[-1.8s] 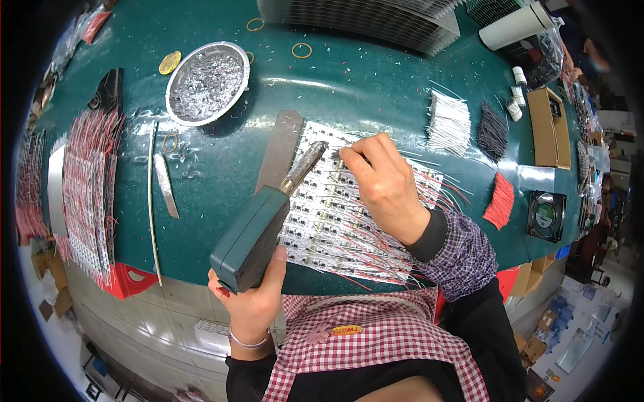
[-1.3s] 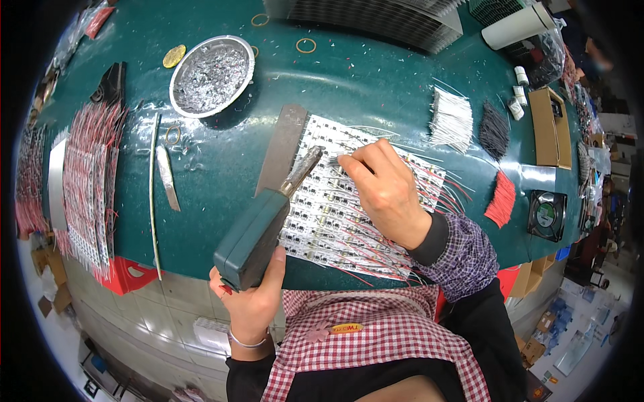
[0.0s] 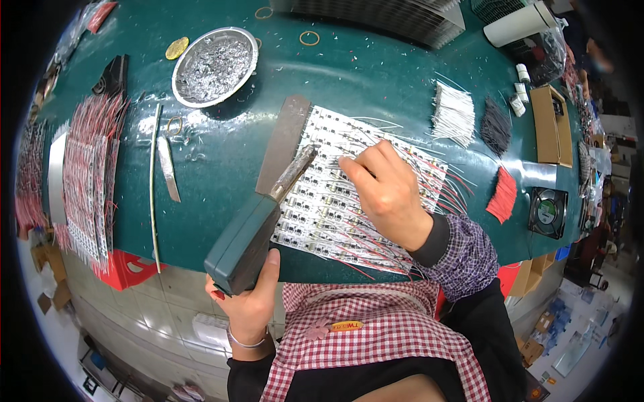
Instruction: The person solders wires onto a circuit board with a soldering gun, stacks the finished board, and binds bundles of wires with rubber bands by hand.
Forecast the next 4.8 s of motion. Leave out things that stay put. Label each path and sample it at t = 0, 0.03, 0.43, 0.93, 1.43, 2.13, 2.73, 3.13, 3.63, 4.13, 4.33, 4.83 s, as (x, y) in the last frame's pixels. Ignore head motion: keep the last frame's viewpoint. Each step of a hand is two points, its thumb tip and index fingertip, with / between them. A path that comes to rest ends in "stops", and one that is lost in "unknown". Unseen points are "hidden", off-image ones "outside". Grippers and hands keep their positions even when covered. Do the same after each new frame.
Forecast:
green soldering gun: (251, 229) (250, 230) (260, 231) (256, 233) (249, 240) (260, 243) (247, 251) (252, 254) (259, 257) (250, 262) (249, 264) (255, 268)
small bunch of black wires: (338, 162) (338, 162) (335, 163) (334, 163) (334, 172) (331, 174) (333, 177) (330, 185) (327, 185) (329, 184) (329, 192) (325, 195)
left hand: (273, 254)/(258, 244) (273, 254)/(257, 245) (278, 255)/(265, 242) (279, 259)/(267, 251) (273, 265)/(256, 255) (277, 267)/(266, 260) (271, 275)/(256, 264) (271, 277)/(259, 271) (275, 277)/(265, 270) (273, 283)/(259, 275) (270, 285)/(257, 276) (271, 288)/(261, 283)
right hand: (362, 178)/(350, 162) (360, 181)/(350, 164) (363, 177)/(345, 162) (358, 182)/(348, 165) (359, 185)/(342, 173) (358, 186)/(340, 176) (358, 188)/(342, 176) (356, 195)/(339, 188) (354, 195)/(338, 188) (355, 195)/(339, 186) (354, 201)/(339, 194) (350, 204)/(335, 199)

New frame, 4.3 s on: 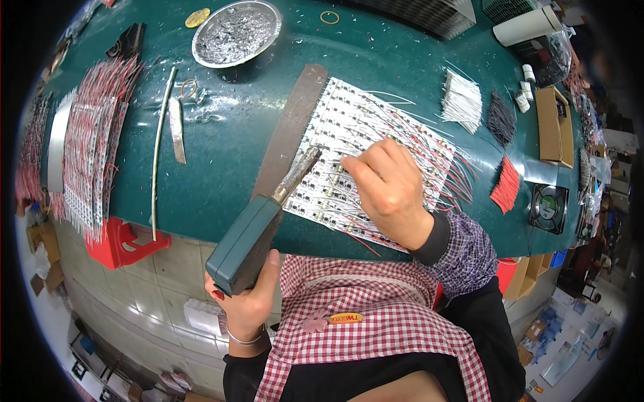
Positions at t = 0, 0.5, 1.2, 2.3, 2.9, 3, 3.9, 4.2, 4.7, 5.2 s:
green soldering gun: (252, 230) (258, 235) (250, 238) (258, 246) (234, 249) (232, 245) (240, 229) (238, 232) (236, 227) (229, 238)
small bunch of black wires: (340, 160) (335, 164) (335, 165) (333, 174) hidden hidden hidden hidden hidden hidden
small bunch of black wires: hidden hidden hidden hidden hidden hidden (494, 125) (495, 121) (511, 133) (471, 136)
left hand: (272, 253)/(259, 243) (273, 257)/(263, 252) (270, 263)/(259, 256) (273, 268)/(265, 263) (261, 269)/(240, 246) (257, 267)/(232, 244) (269, 254)/(234, 241) (269, 253)/(248, 249) (263, 250)/(243, 232) (256, 260)/(236, 243)
right hand: (364, 172)/(351, 161) (360, 176)/(346, 168) (358, 174)/(346, 167) (353, 183)/(346, 178) (356, 180)/(351, 176) (362, 186)/(360, 179) (497, 134)/(500, 128) (500, 128)/(502, 124) (522, 141)/(520, 135) (477, 149)/(477, 150)

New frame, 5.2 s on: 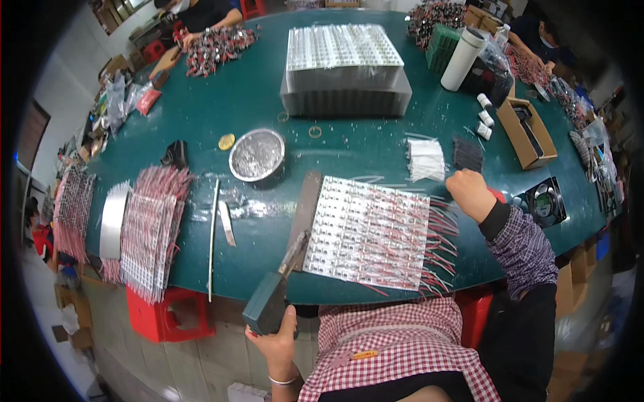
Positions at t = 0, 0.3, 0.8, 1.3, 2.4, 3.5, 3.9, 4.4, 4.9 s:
green soldering gun: (269, 293) (263, 298) (271, 304) (281, 305) (282, 313) (283, 312) (282, 316) (288, 318) (280, 320)
small bunch of black wires: (447, 182) (439, 178) (339, 244) (335, 251) (333, 252) (334, 252) (333, 258) stops
left hand: (289, 309)/(274, 298) (287, 312)/(268, 298) (288, 319)/(273, 305) (299, 320)/(289, 312) (299, 327)/(291, 323) (299, 326)/(291, 322) (299, 330)/(289, 326) (298, 333)/(289, 327) (294, 333)/(285, 329)
right hand: (455, 190)/(455, 191) (452, 179)/(449, 179) (355, 249)/(348, 245) (350, 255)/(341, 251) (354, 258)/(338, 251) (351, 260)/(341, 251) (351, 263)/(339, 258) stops

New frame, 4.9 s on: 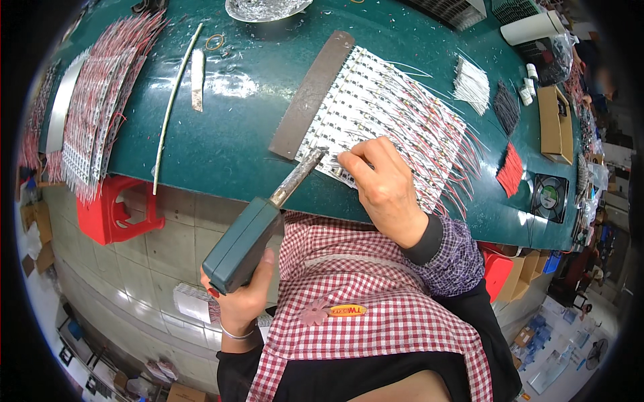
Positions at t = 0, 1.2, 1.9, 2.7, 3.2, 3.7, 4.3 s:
green soldering gun: (249, 232) (256, 240) (214, 247) (187, 237) (183, 219) (207, 207) (233, 186)
small bunch of black wires: (337, 157) (332, 169) (332, 176) (468, 136) (509, 126) (499, 108) hidden
left hand: (265, 253)/(255, 246) (269, 264)/(258, 253) (242, 261)/(223, 242) (215, 250)/(197, 237) (212, 237)/(194, 222) (240, 228)/(220, 208) (266, 212)/(247, 189)
right hand: (360, 168)/(347, 157) (355, 183)/(344, 170) (349, 191)/(345, 177) (311, 176)/(318, 164) (511, 128)/(516, 129) (503, 111)/(504, 111) (485, 123)/(487, 121)

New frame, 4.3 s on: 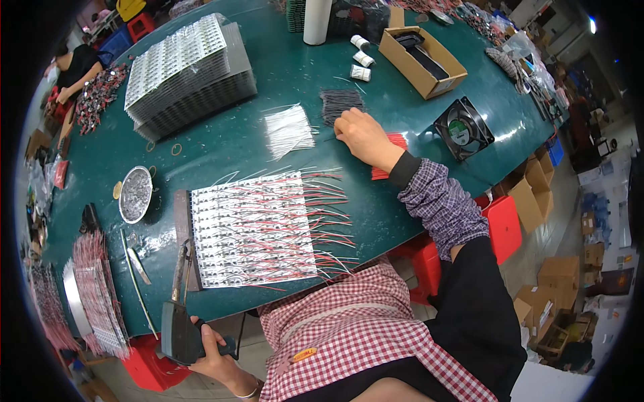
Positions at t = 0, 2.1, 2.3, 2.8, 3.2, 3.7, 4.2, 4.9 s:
green soldering gun: (178, 321) (176, 319) (175, 321) (177, 322) (173, 318) (170, 313) (162, 306) (182, 260)
small bunch of red wires: hidden (384, 137) (379, 138) (382, 137) (385, 137) (366, 136) (313, 140) (215, 197)
left hand: (203, 326)/(188, 318) (202, 325)/(186, 317) (200, 326)/(185, 319) (204, 327)/(185, 319) (198, 322)/(182, 314) (196, 319)/(179, 310) (188, 311)/(169, 301) (196, 275)/(182, 265)
right hand: (342, 137)/(341, 133) (392, 132)/(389, 125) (388, 140)/(381, 133) (392, 139)/(388, 134) (395, 136)/(393, 134) (377, 139)/(374, 137) (333, 143)/(325, 143) (234, 196)/(221, 192)

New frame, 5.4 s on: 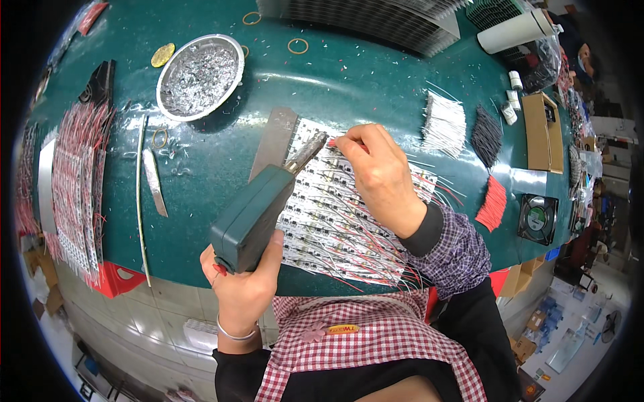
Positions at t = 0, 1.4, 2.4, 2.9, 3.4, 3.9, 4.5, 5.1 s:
green soldering gun: (258, 206) (247, 218) (258, 222) (258, 221) (247, 221) (251, 222) (259, 221) (242, 232)
small bunch of red wires: (332, 143) (329, 156) (328, 157) (328, 157) (328, 157) (327, 156) (327, 156) (335, 157)
left hand: (281, 237)/(268, 228) (271, 247)/(259, 241) (275, 246)/(265, 241) (275, 247)/(265, 241) (267, 247)/(255, 240) (269, 247)/(259, 241) (274, 246)/(262, 236) (271, 261)/(257, 257)
right hand: (353, 157)/(345, 145) (352, 172)/(341, 156) (351, 164)/(338, 155) (354, 159)/(341, 152) (350, 172)/(336, 156) (352, 164)/(337, 154) (353, 166)/(336, 154) (362, 172)/(345, 158)

